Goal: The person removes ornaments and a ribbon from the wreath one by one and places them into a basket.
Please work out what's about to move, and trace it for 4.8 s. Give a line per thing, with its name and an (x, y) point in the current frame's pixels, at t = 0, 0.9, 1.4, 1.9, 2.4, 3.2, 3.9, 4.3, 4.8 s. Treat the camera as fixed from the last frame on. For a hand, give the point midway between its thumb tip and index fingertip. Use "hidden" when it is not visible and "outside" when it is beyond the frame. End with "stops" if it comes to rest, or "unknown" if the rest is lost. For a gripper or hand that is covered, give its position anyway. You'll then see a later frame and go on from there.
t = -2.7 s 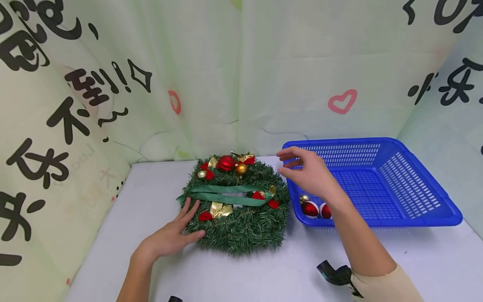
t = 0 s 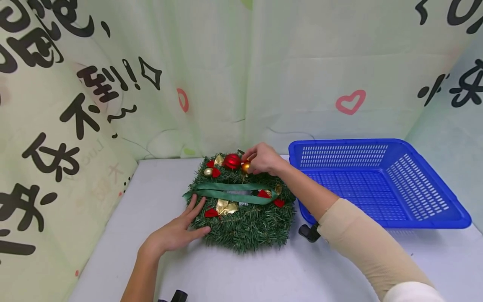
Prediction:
small orange-gold ball ornament: (247, 167) (246, 166) (247, 164) (250, 163) (254, 161) (265, 159) (283, 161) (295, 165) (308, 168)
right hand: (251, 166) (252, 166) (254, 164) (256, 164) (261, 161) (270, 159) (289, 161) (300, 164) (313, 166)

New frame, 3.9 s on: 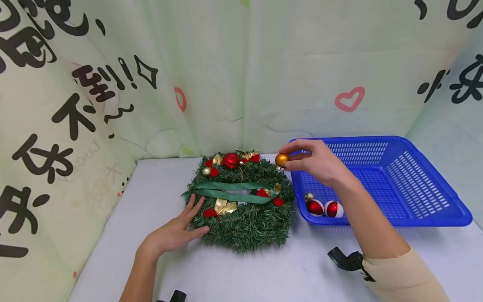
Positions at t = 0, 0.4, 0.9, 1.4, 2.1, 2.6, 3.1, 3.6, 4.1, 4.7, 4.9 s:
small orange-gold ball ornament: (281, 159) (294, 164) (307, 166) (319, 168) (327, 173) (325, 182) (324, 188) (323, 193) (321, 198) (324, 199) (326, 199)
right hand: (288, 159) (299, 163) (313, 165) (324, 166) (331, 172) (328, 182) (327, 187) (328, 191) stops

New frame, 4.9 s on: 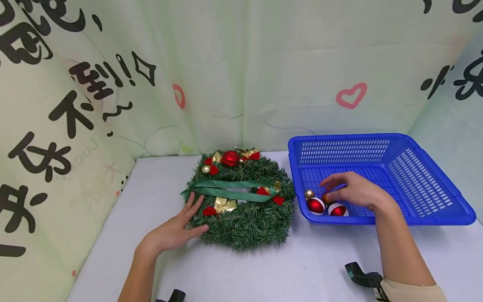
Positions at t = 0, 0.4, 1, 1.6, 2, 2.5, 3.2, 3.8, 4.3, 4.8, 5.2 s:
right hand: (327, 192) (328, 189) (323, 178) (318, 165) (312, 162) (300, 164) (268, 157) (245, 147) (238, 139) (237, 144) (236, 150)

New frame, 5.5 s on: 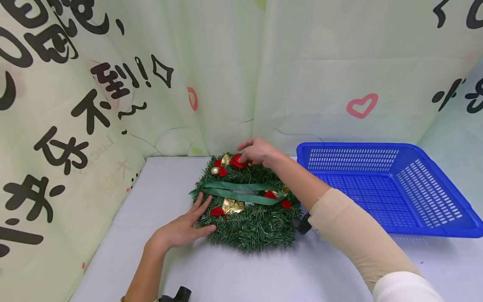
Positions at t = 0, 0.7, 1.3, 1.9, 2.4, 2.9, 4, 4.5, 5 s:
large ribbed red ball ornament: (239, 161) (237, 160) (237, 161) (237, 160) (237, 160) (241, 161) (251, 158) (267, 161) (286, 160)
right hand: (244, 155) (242, 160) (242, 160) (242, 158) (242, 158) (246, 158) (256, 156) (271, 158) (291, 159)

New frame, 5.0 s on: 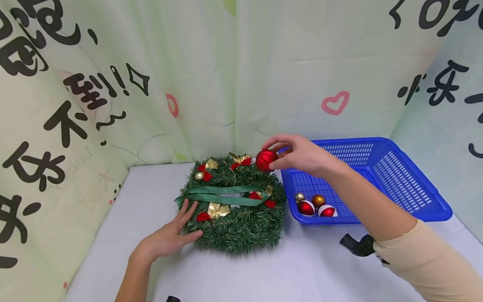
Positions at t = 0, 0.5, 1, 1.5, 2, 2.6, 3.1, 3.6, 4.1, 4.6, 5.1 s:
large ribbed red ball ornament: (266, 160) (283, 164) (296, 168) (305, 172) (309, 177) (308, 181) (308, 183) (308, 186) (308, 185) (313, 185) (313, 185)
right hand: (272, 159) (288, 162) (301, 166) (310, 170) (312, 175) (310, 178) (311, 181) (311, 182) (311, 182) (313, 179) (312, 174)

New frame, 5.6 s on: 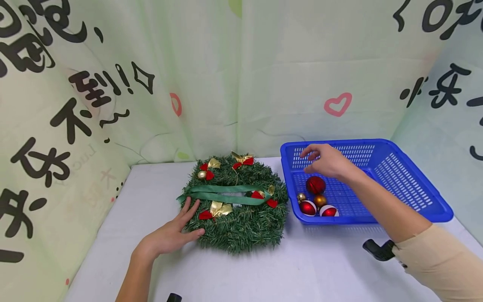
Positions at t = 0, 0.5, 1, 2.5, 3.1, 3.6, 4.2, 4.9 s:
right hand: (306, 165) (292, 159) (271, 157) (221, 169) (207, 169) (208, 171) stops

